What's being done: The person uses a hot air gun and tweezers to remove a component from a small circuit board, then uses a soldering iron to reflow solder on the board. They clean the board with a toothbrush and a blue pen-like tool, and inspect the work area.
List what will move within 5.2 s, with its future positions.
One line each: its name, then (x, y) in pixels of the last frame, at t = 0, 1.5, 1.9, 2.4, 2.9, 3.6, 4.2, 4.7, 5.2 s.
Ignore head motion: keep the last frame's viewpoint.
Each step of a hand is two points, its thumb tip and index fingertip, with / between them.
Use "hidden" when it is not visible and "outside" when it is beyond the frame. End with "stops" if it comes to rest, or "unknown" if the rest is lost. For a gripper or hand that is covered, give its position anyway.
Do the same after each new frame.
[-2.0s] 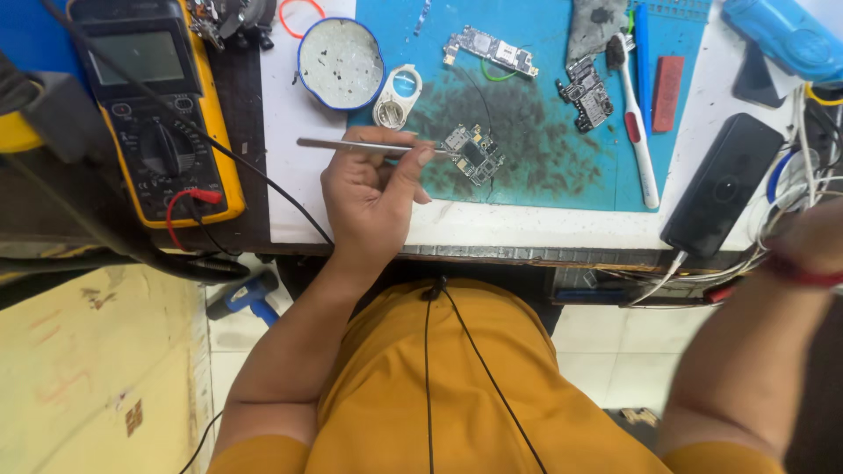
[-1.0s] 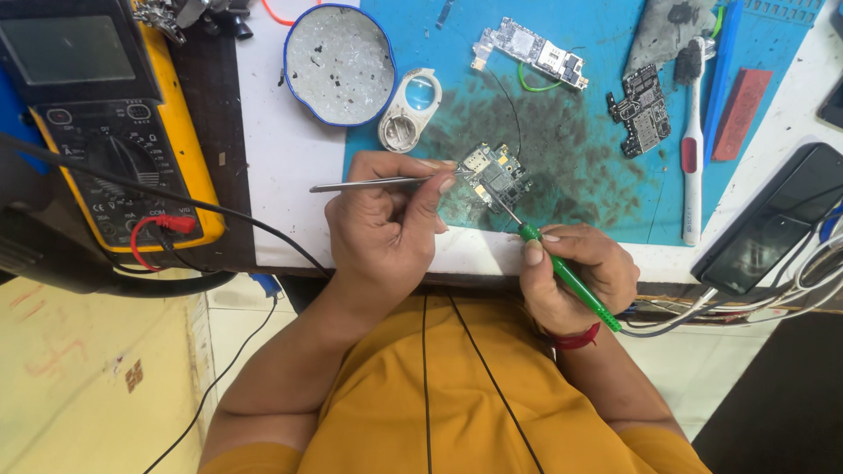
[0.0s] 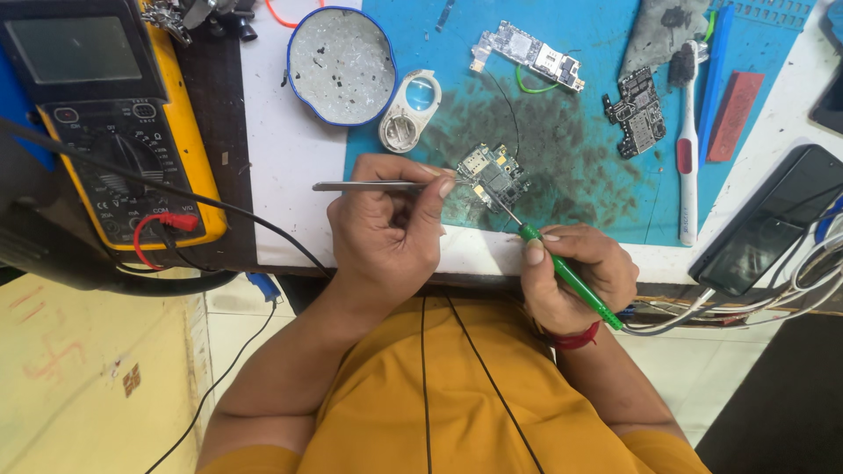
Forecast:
metal tweezers: (393, 186) (394, 181) (380, 183) (390, 181) (386, 193) (527, 320) (641, 298) (462, 332) (360, 373)
green-handled blade tool: (556, 261) (574, 250) outside hidden hidden hidden hidden hidden hidden
black and yellow hot air gun: (26, 226) (26, 226) (26, 226) (26, 226) (26, 226) (26, 226) outside (488, 324) (411, 387)
left hand: (444, 183)/(423, 176) (447, 180)/(426, 172) (438, 178)/(412, 159) (445, 177)/(418, 161) (442, 188)/(418, 171) (499, 325)/(505, 294) (101, 217)/(32, 213) (367, 340)/(343, 318) (334, 393)/(286, 304)
right hand: (540, 238)/(556, 241) (568, 239)/(592, 235) outside outside unknown

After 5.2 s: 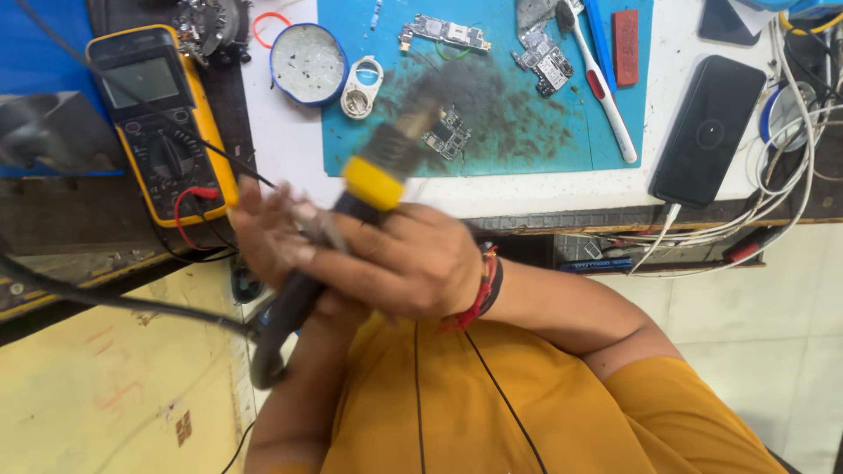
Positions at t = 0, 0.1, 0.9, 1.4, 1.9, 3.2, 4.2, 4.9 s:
metal tweezers: (329, 230) (356, 224) (503, 191) stops
black and yellow hot air gun: (356, 211) (325, 173) (348, 52) (357, 61) (358, 62) stops
left hand: (318, 270)/(285, 215) (279, 278)/(261, 206) outside/(343, 33) outside/(355, 35) outside/(368, 57) outside/(372, 66) outside/(377, 56) outside/(375, 56)
right hand: (360, 258)/(329, 244) (380, 260)/(358, 249) (482, 185)/(487, 163) (472, 183)/(474, 165) (472, 182)/(473, 166) (471, 182)/(474, 167) (475, 181)/(476, 168) (478, 182)/(481, 171)

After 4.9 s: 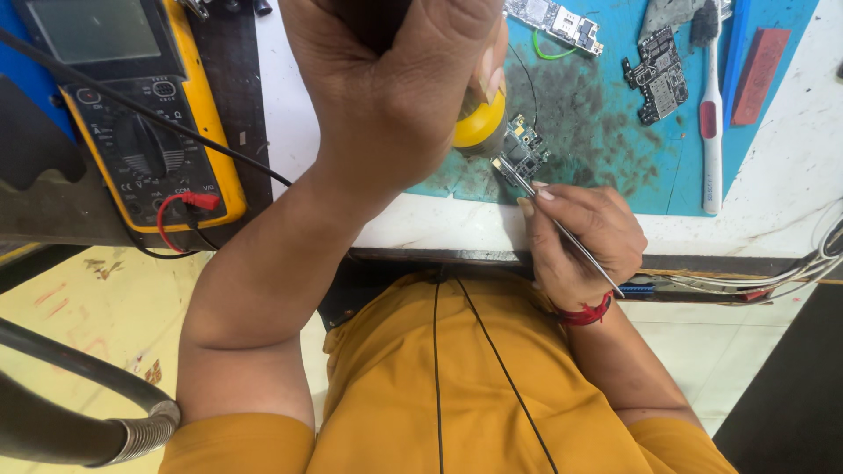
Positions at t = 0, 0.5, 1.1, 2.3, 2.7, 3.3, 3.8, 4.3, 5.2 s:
metal tweezers: (558, 226) (559, 226) (559, 226) (559, 227) (558, 227) (566, 224) (566, 233) (560, 242) (572, 237)
black and yellow hot air gun: (472, 113) (475, 111) (478, 109) (484, 112) (484, 111) (483, 123) (85, 390) outside outside
left hand: outside/(475, 65) outside/(478, 58) outside/(470, 48) outside/(463, 36) outside/(462, 37) outside/(432, 53) outside/(81, 358) outside (379, 107)/(303, 35)
right hand: (529, 200)/(542, 196) (528, 200)/(540, 196) (530, 201)/(541, 193) (528, 202)/(542, 195) (526, 202)/(540, 196) (536, 199)/(552, 194) (539, 211)/(563, 207) (533, 222)/(553, 219) (543, 216)/(573, 206)

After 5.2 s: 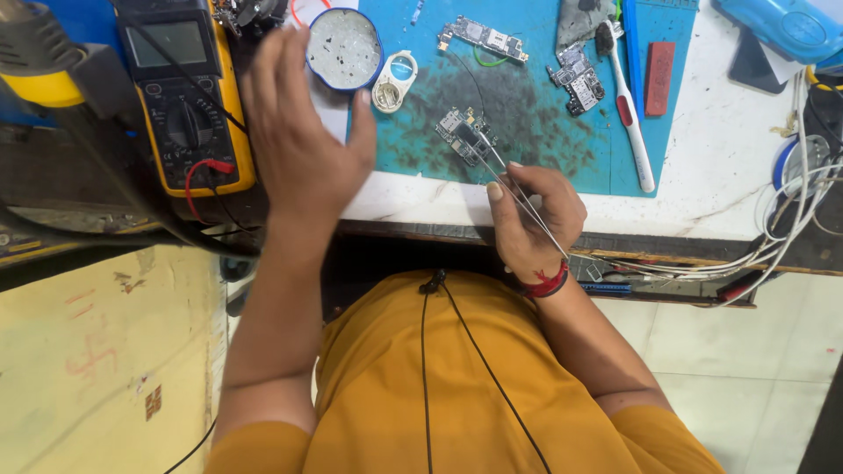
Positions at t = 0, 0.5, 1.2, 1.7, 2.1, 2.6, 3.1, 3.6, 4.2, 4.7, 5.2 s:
metal tweezers: (522, 198) (522, 193) (520, 195) (512, 199) (503, 200) (502, 197) (501, 199) (502, 197) (518, 194) (510, 185) (506, 184)
round blue tin of paste: (344, 50) (336, 45) (367, 128) (435, 173) (436, 176) (434, 177) (434, 178) (435, 179) (430, 176) (334, 110) (337, 117)
left hand: (360, 101)/(305, 46) (358, 72)/(302, 23) (405, 158)/(338, 85) (457, 196)/(411, 135) (459, 198)/(412, 138) (459, 197)/(410, 139) (458, 199)/(409, 139) (459, 200)/(410, 140) (452, 198)/(401, 135) (375, 133)/(287, 81) (382, 136)/(291, 84)
right hand: (497, 184)/(516, 169) (501, 183)/(522, 168) (500, 188)/(514, 175) (487, 183)/(496, 175) (479, 185)/(483, 172) (479, 189)/(489, 177) (477, 187)/(482, 178) (476, 188)/(485, 176) (493, 188)/(506, 175) (484, 173)/(493, 165) (480, 169)/(489, 160)

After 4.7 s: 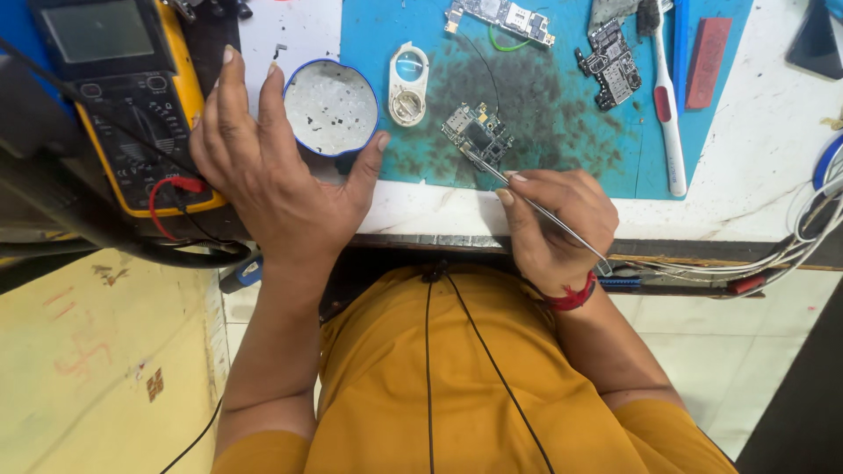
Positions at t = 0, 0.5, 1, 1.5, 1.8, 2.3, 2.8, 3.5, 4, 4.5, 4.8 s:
metal tweezers: (537, 208) (532, 205) (532, 205) (532, 204) (532, 205) (537, 204) (523, 165) (536, 262) (478, 273) (564, 222) (612, 193)
black and yellow hot air gun: (29, 184) (29, 184) (29, 184) (29, 184) (29, 184) (29, 184) (29, 184) outside (490, 311) (473, 357) (456, 99)
small circuit board with black chip: (477, 136) (477, 136) (477, 136) (477, 136) (477, 136) (477, 136) (472, 147) (482, 165) stops
left hand: (381, 142)/(272, 74) (389, 142)/(277, 75) (389, 143)/(280, 74) (389, 143)/(279, 74) (385, 147)/(282, 75) (386, 146)/(267, 71) (357, 205)/(272, 167) (94, 223)/(14, 204) (428, 387)/(401, 366) (353, 426)/(342, 288) (358, 24)/(407, 61)
right hand: (507, 190)/(519, 184) (502, 184)/(515, 177) (502, 185)/(514, 177) (502, 186)/(514, 178) (502, 186)/(514, 178) (508, 185)/(525, 175) (490, 186)/(500, 141) (482, 257)/(510, 256) (462, 272)/(443, 278) (500, 319)/(526, 303) (642, 208)/(601, 152)

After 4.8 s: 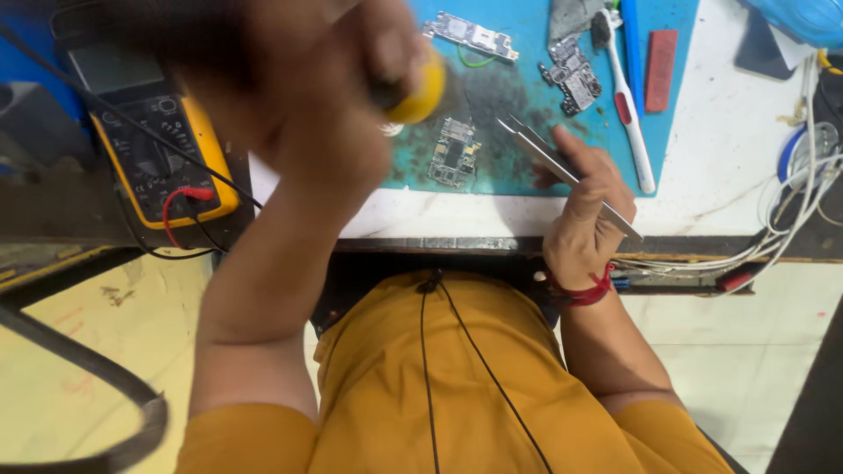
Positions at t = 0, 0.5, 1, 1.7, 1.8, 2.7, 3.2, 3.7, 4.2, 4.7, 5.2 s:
metal tweezers: (570, 176) (543, 181) stops
black and yellow hot air gun: (375, 79) (397, 81) (402, 78) (401, 78) (401, 78) (404, 77) (405, 78) (404, 77) (400, 76) (380, 87) outside
left hand: (289, 24)/(348, 57) outside/(403, 36) outside/(411, 43) outside/(410, 42) outside/(410, 41) outside/(413, 44) outside/(411, 36) outside/(411, 48) outside/(409, 40) outside/(365, 41) outside
right hand: (596, 186)/(560, 140) (517, 170)/(526, 161) (508, 169)/(518, 160) (506, 169)/(518, 160) (506, 169)/(518, 161) (506, 168)/(518, 159) (507, 169)/(518, 160) (506, 169)/(519, 161) (506, 169)/(518, 161) (513, 164)/(525, 155) (517, 169)/(525, 159)

